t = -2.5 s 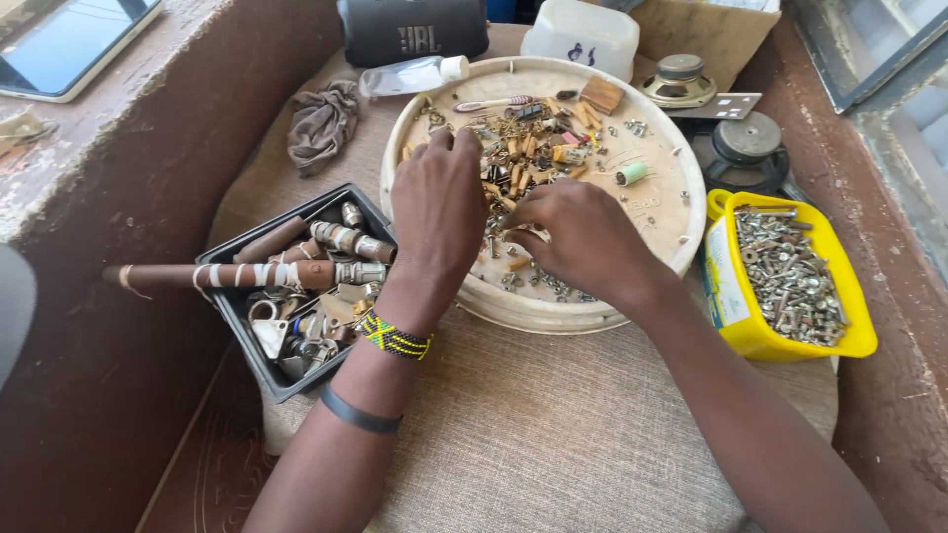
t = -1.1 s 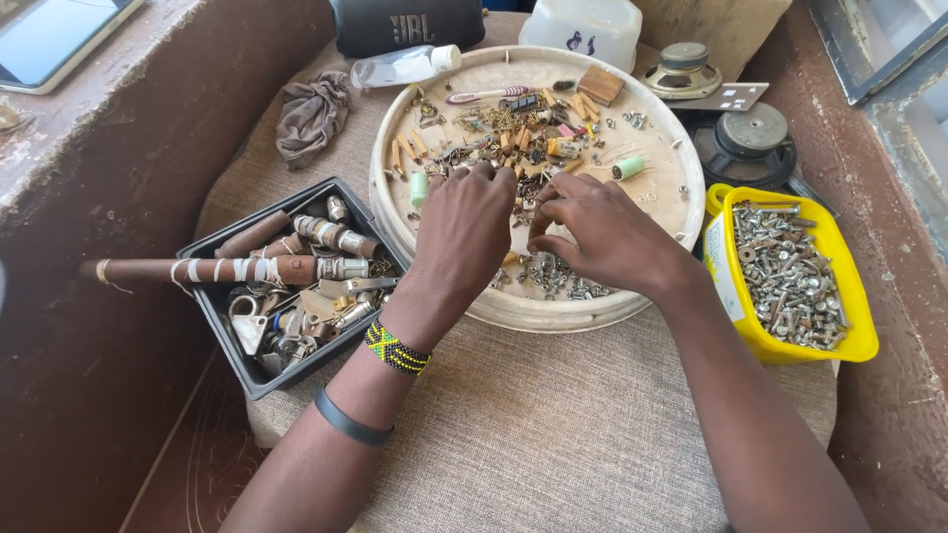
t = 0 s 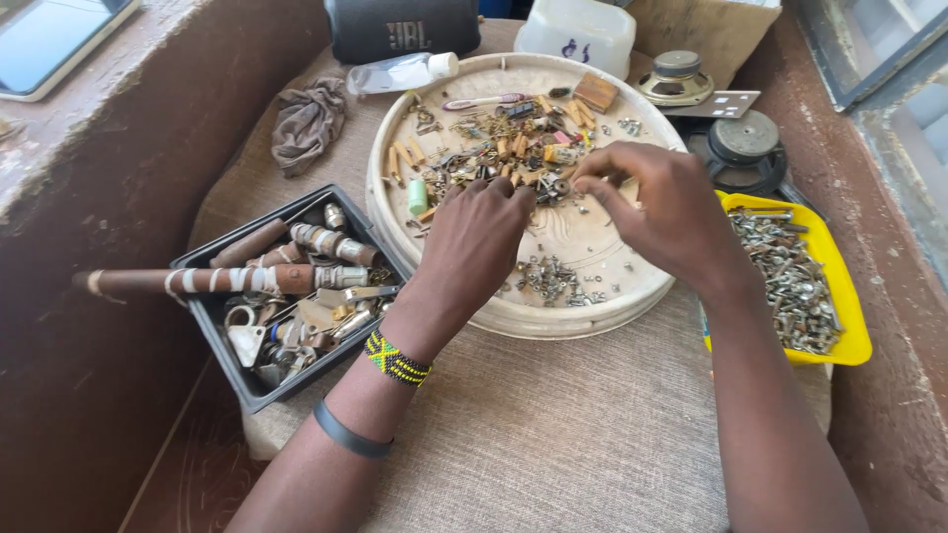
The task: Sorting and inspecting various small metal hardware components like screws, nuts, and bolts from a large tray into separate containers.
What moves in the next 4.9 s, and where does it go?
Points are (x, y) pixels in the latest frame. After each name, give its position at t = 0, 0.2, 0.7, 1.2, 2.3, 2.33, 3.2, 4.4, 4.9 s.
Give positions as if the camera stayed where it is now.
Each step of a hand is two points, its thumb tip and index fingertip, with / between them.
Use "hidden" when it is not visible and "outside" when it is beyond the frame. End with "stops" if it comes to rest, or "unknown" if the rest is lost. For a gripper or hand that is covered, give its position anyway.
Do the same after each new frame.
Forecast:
left hand: (508, 225)/(522, 215) (526, 242)/(523, 243) (540, 246)/(526, 240) (514, 225)/(523, 210) (544, 248)/(553, 240) (544, 247)/(554, 238) (540, 243)/(542, 237) (572, 201)/(555, 200) (595, 198)/(573, 219)
right hand: (577, 187)/(576, 177) (715, 134)/(713, 124) (793, 203)/(785, 190) (642, 249)/(627, 243) (582, 254)/(564, 251) (581, 253)/(564, 251) (673, 198)/(663, 179) (586, 202)/(569, 176) (586, 209)/(593, 195)

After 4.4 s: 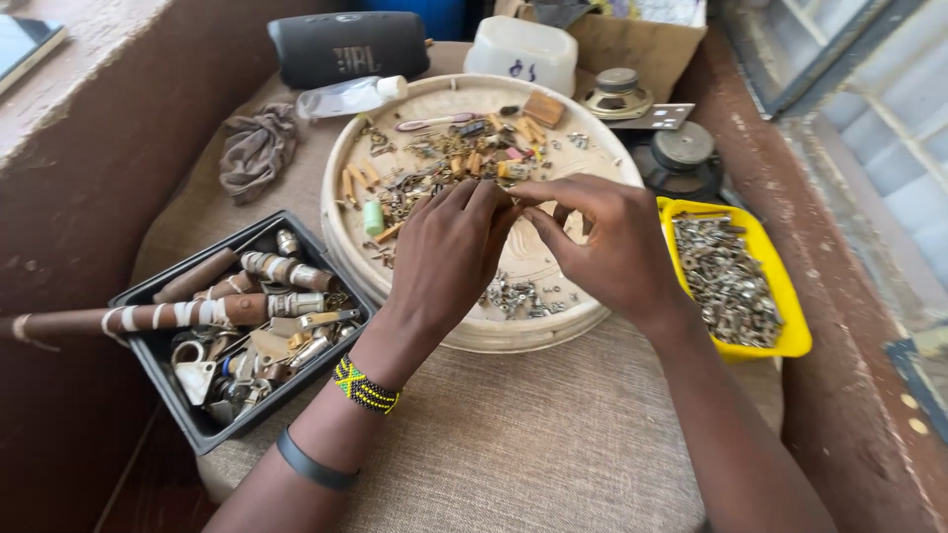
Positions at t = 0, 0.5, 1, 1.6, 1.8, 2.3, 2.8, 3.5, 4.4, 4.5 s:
left hand: (519, 214)/(504, 213) (538, 210)/(520, 231) (531, 312)/(527, 301) (542, 273)/(526, 273) (536, 244)/(530, 243) (554, 237)/(536, 223) (576, 290)/(596, 278) (536, 274)/(558, 268) (560, 273)/(551, 268) (553, 269)/(545, 266)
right hand: (531, 214)/(511, 190) (531, 221)/(535, 207) (722, 166)/(724, 149) (688, 179)/(666, 169) (554, 242)/(548, 218) (557, 245)/(561, 227) (732, 192)/(718, 179) (590, 272)/(575, 268) (647, 201)/(638, 182) (646, 203)/(636, 186)

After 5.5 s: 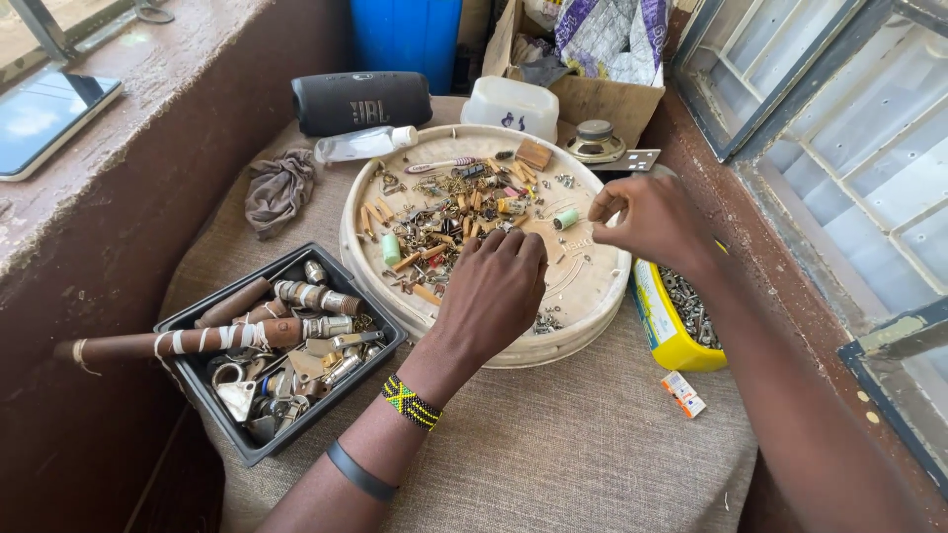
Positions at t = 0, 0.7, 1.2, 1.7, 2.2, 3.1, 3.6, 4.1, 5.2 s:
small silver screw: hidden (547, 246) (597, 210) hidden hidden hidden hidden hidden hidden
left hand: (537, 271)/(533, 266) (545, 251)/(550, 239) (549, 251)/(554, 242) (552, 256)/(561, 249) (553, 249)/(556, 250) (546, 251)/(552, 238) (558, 250)/(561, 224) (525, 255)/(538, 236) (509, 266)/(522, 235)
right hand: (596, 231)/(603, 225) (553, 253)/(558, 238) (600, 225)/(602, 214) (713, 213)/(700, 194) (570, 256)/(564, 238) (712, 215)/(701, 201) (598, 257)/(584, 228) (647, 228)/(635, 212) (529, 291)/(519, 259)

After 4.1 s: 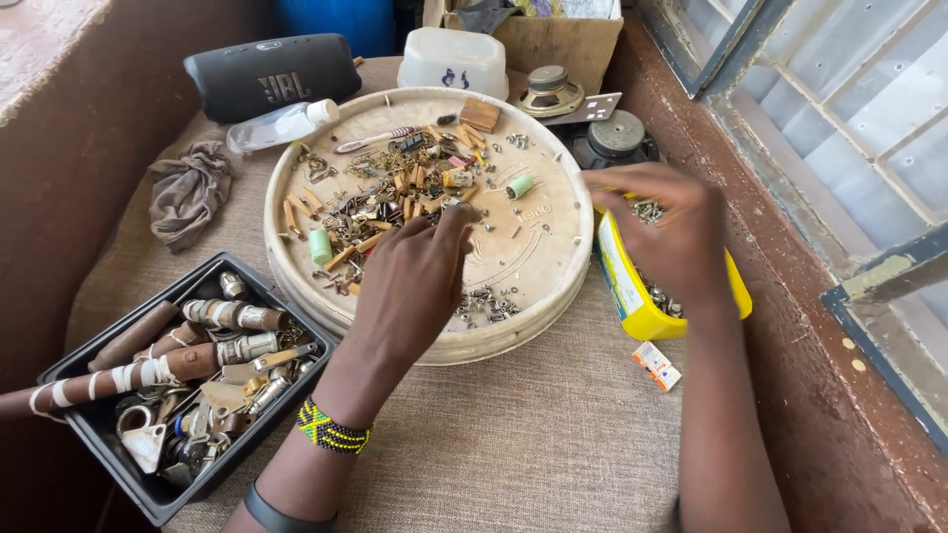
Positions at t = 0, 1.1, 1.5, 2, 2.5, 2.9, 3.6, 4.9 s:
left hand: (459, 243)/(472, 219) (444, 257)/(454, 220) (469, 234)/(462, 194) (442, 286)/(470, 268) (433, 294)/(460, 279) (411, 287)/(445, 270) (437, 272)/(456, 257) (464, 240)/(466, 226)
right hand: (594, 197)/(577, 181) (469, 284)/(453, 249) (475, 247)/(470, 234) (487, 141)/(479, 132) (477, 230)/(469, 219) (488, 304)/(465, 282) (473, 297)/(470, 287) (484, 236)/(477, 217)

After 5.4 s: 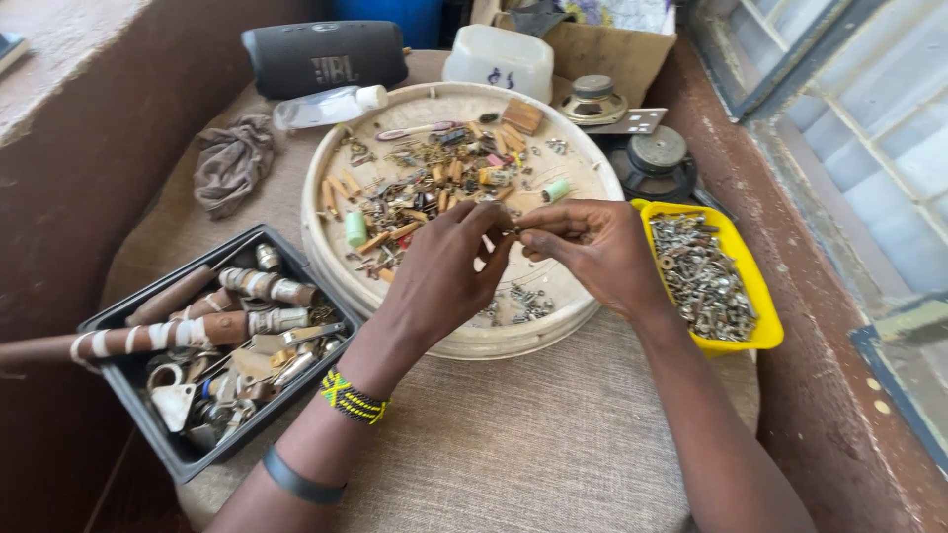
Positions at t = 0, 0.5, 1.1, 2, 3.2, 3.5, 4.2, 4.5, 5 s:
left hand: (510, 245)/(512, 233) (520, 237)/(516, 245) (518, 267)/(518, 268) (520, 254)/(515, 254) (533, 251)/(524, 247) (404, 228)/(417, 200) (418, 256)/(412, 210) (412, 234)/(409, 203) (441, 229)/(438, 209)
right hand: (520, 237)/(519, 221) (530, 245)/(528, 227) (582, 235)/(577, 219) (733, 192)/(737, 171) (618, 252)/(620, 238) (697, 219)/(692, 192) (442, 215)/(405, 189) (441, 208)/(425, 198) (482, 145)/(453, 137)

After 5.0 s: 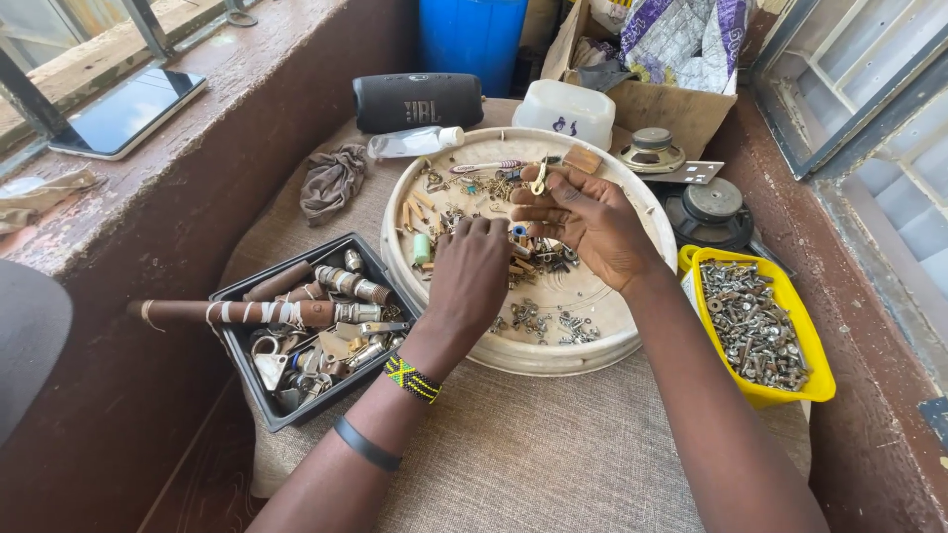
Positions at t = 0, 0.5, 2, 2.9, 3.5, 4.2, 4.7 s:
round brass fitting: hidden hidden hidden (538, 240) (492, 223) (498, 206) (529, 184)
small brass looped piece: (539, 181) (366, 260) hidden hidden hidden hidden hidden
left hand: (501, 254)/(500, 236) (462, 265)/(469, 261) (470, 263)/(474, 226) (467, 253)/(479, 228) (467, 223)/(484, 202) (480, 208)/(483, 190) (498, 198)/(499, 189)
right hand: (548, 182)/(523, 174) (371, 267)/(370, 246) (526, 254)/(516, 230) (551, 216)/(543, 202) (518, 241)/(509, 221) (526, 225)/(517, 200) (544, 190)/(539, 178)

